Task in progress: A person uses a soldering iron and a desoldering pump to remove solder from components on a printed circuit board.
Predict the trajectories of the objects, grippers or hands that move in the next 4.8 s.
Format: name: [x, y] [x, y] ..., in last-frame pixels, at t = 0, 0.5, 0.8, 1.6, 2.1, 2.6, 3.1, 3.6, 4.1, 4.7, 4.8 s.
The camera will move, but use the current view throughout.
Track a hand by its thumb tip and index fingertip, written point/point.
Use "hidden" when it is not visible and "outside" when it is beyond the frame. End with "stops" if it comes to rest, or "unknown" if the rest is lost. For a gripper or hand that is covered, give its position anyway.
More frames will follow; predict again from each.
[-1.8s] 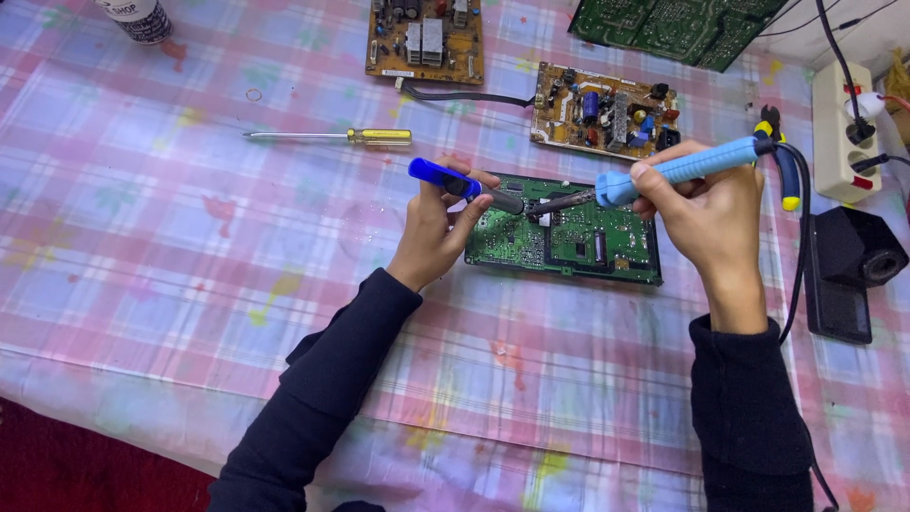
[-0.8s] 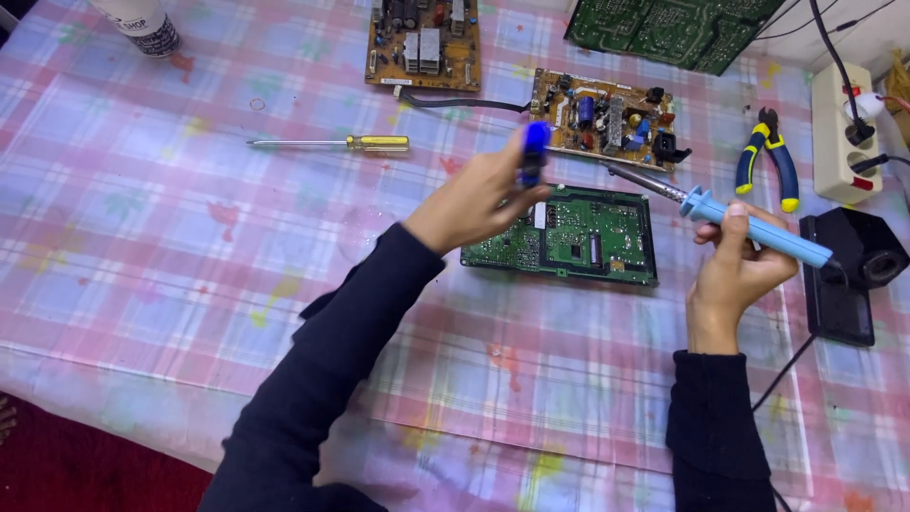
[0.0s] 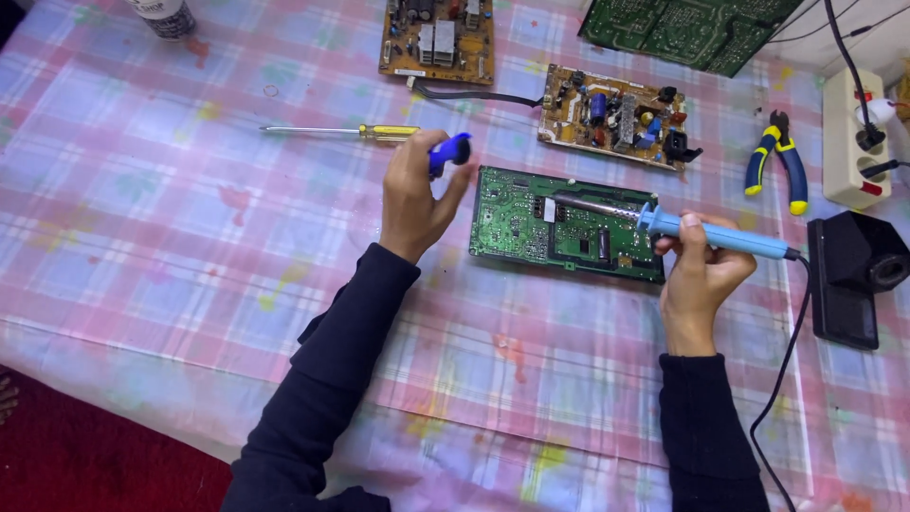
light blue soldering iron: [675, 226] [663, 229] [663, 229] [661, 230] [669, 228] [663, 227] [650, 173] [634, 173] [639, 167] [663, 211] [665, 210]
blue and silver desoldering pump: [438, 159] [435, 189] [435, 183] [445, 175] [470, 180] [474, 167] [469, 164] [466, 162] [471, 168] [482, 173] [487, 170]
left hand: [474, 164]/[451, 148] [497, 199]/[445, 204] [463, 176]/[431, 171] [468, 170]/[444, 159] [496, 189]/[479, 149] [496, 181]/[462, 145] [488, 170]/[458, 141] [484, 170]/[460, 141] [490, 176]/[469, 154] [497, 183]/[480, 157] [503, 186]/[488, 158]
right hand: [691, 214]/[686, 221] [677, 217]/[674, 226] [680, 217]/[674, 225] [679, 218]/[677, 226] [685, 217]/[682, 224] [679, 216]/[676, 224] [626, 173]/[632, 168] [607, 180]/[611, 173] [623, 166]/[628, 166] [668, 198]/[671, 199] [679, 203]/[682, 203]

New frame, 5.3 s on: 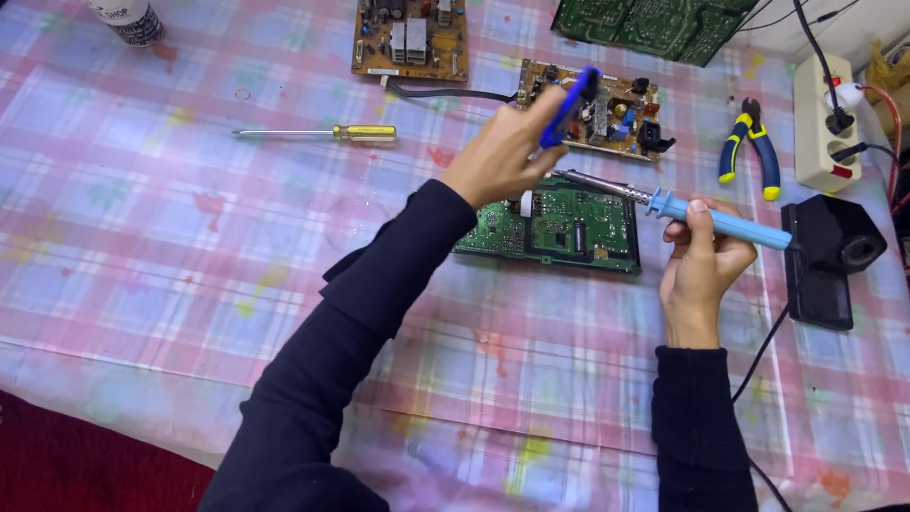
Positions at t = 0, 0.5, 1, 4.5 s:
light blue soldering iron: [675, 208] [655, 215] [624, 219] [647, 220]
blue and silver desoldering pump: [550, 138] [430, 150] [434, 160] [421, 197]
left hand: [561, 147]/[567, 108] [452, 159]/[433, 141] [462, 175]/[443, 155] [542, 415]/[488, 408]
right hand: [692, 202]/[696, 205] [668, 208]/[670, 210] [636, 211]/[640, 213] [665, 214]/[665, 223]

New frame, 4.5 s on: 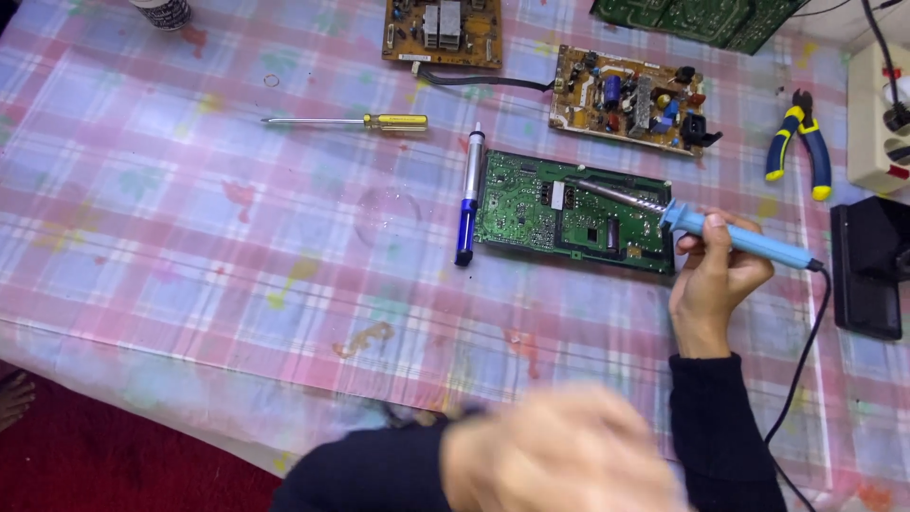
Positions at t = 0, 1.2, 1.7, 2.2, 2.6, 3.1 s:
light blue soldering iron: [692, 220] [665, 223] [673, 220] [672, 223] [664, 225] [661, 226]
blue and silver desoldering pump: [469, 198] [447, 195] [435, 136] [431, 126] [442, 145] [417, 164]
left hand: [598, 432]/[535, 418] [430, 188]/[453, 195] [451, 156]/[432, 129] [447, 131]/[444, 157] [472, 182]/[453, 158] [430, 159]/[417, 181]
right hand: [712, 215]/[711, 224] [680, 213]/[679, 221] [690, 211]/[690, 218] [687, 215]/[686, 220] [681, 215]/[679, 221] [679, 216]/[677, 220]

